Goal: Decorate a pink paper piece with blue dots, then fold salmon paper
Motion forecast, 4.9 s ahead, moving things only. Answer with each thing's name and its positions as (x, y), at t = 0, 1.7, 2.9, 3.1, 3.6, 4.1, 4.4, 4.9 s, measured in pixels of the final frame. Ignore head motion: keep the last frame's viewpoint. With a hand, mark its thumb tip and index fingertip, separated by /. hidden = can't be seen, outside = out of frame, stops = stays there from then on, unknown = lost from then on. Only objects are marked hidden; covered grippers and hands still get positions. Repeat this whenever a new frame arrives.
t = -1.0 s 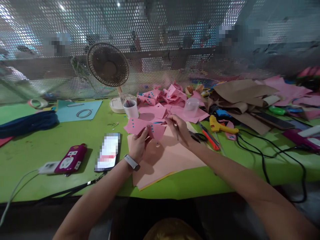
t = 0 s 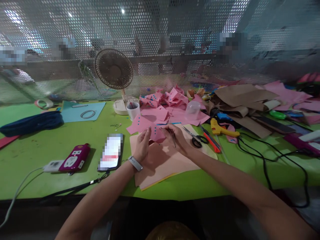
pink paper piece with blue dots: (147, 129) (153, 127) (150, 90) (150, 99) stops
metal tweezers: (173, 139) hidden hidden hidden (183, 157) (182, 141) (179, 130) (165, 121)
left hand: (150, 128)/(156, 132) (146, 125)/(147, 125) (142, 127)/(141, 121) (143, 127)/(143, 122) unknown

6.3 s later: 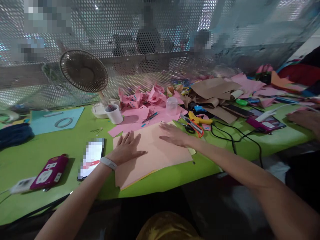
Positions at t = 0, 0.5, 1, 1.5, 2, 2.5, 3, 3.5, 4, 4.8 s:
salmon paper sheet: (151, 152) (151, 152) (151, 152) (150, 151) (150, 150) (148, 147) (145, 146) stops
left hand: (145, 152)/(140, 135) (141, 150)/(139, 136) (148, 153)/(145, 135) (146, 153)/(141, 137) (154, 162)/(154, 143) (157, 169)/(162, 150) (153, 153)/(157, 154) (155, 156)/(151, 164) (151, 151)/(152, 138) (154, 163)/(159, 146)
right hand: (160, 137)/(160, 126) (166, 151)/(160, 135) (168, 166)/(160, 151) (171, 171)/(162, 154) (170, 163)/(163, 155) (165, 153)/(162, 153) (170, 143)/(169, 146) (165, 135)/(175, 141) (155, 133)/(163, 137) (161, 152)/(156, 141)

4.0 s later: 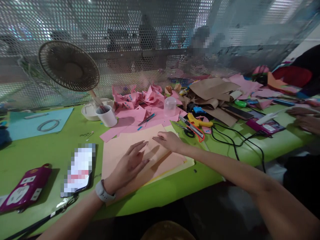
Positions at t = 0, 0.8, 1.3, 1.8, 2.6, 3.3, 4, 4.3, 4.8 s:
salmon paper sheet: (140, 157) (140, 154) (140, 153) (141, 155) (140, 151) (140, 150) (140, 153) stops
left hand: (147, 161)/(149, 145) (152, 174)/(157, 153) (150, 171)/(154, 151) (149, 177)/(152, 151) (141, 171)/(143, 147) (138, 167)/(141, 148) (140, 168)/(141, 151) stops
right hand: (153, 138)/(161, 143) (159, 160)/(153, 148) (161, 156)/(155, 144) (161, 169)/(151, 151) (161, 169)/(151, 148) (160, 165)/(151, 145) (160, 166)/(152, 147) (159, 165)/(152, 147) (175, 127)/(171, 122)

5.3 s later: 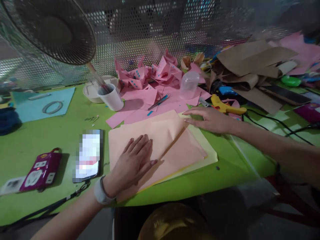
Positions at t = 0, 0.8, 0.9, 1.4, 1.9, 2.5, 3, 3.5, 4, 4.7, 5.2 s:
salmon paper sheet: (151, 144) (152, 146) (152, 145) (153, 146) (151, 147) (151, 146) (150, 146) (150, 147) (151, 145) (150, 149) (150, 153)
left hand: (155, 162)/(154, 143) (152, 137)/(143, 126) (151, 135)/(142, 126) (150, 135)/(139, 125) (150, 134)/(141, 126) (150, 133)/(140, 127) (148, 132)/(140, 127) (148, 132)/(139, 126) (148, 132)/(140, 127) (149, 131)/(142, 125) (152, 135)/(143, 136)
right hand: (185, 121)/(180, 117) (173, 126)/(176, 127) (174, 126)/(177, 126) (174, 127)/(177, 127) (173, 128)/(176, 129) (173, 124)/(177, 121) (175, 125)/(180, 123) (176, 127)/(183, 121) (178, 128)/(185, 124) (177, 129)/(184, 127) (178, 125)/(181, 123)

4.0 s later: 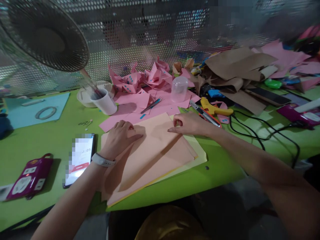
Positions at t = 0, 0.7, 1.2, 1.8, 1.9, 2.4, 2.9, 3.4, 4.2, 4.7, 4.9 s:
salmon paper sheet: (143, 148) (141, 152) (141, 155) (141, 150) (141, 150) (145, 153) (144, 155) (144, 153) (145, 153) (144, 155) (145, 156)
left hand: (140, 135)/(133, 130) (141, 134)/(134, 129) (142, 137)/(134, 139) (136, 131)/(133, 122) (138, 132)/(135, 123) (140, 137)/(138, 130) (139, 139)/(135, 132) (138, 139)/(133, 132) (139, 140)/(134, 133) (138, 141)/(135, 134) (138, 142)/(135, 135)
right hand: (169, 130)/(176, 127) (167, 131)/(174, 129) (166, 128)/(170, 126) (169, 113)/(169, 113) (168, 115)/(167, 117) (169, 116)/(168, 115) (168, 116)/(168, 109) (172, 111)/(173, 116) (173, 110)/(174, 115) stops

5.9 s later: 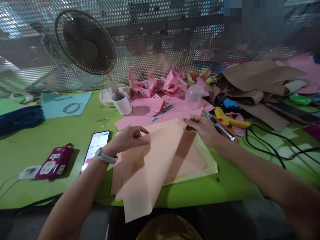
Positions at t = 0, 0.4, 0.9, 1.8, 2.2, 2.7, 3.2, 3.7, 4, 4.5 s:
salmon paper sheet: (155, 158) (150, 158) (148, 158) (147, 158) (147, 158) (149, 158) (149, 155) (146, 156) stops
left hand: (148, 143)/(148, 136) (146, 143)/(147, 136) (146, 141)/(154, 129) (173, 139)/(167, 137) (172, 141)/(182, 136) (174, 161)/(186, 143) (162, 196)/(181, 173) (155, 213)/(177, 176) stops
right hand: (183, 120)/(185, 124) (178, 128)/(183, 129) (180, 128)/(183, 127) (183, 127)/(182, 126) (183, 127)/(182, 126) (183, 127)/(183, 126) (182, 127)/(183, 126) (184, 121)/(184, 122) (172, 170)/(160, 147) (181, 150)/(175, 131)

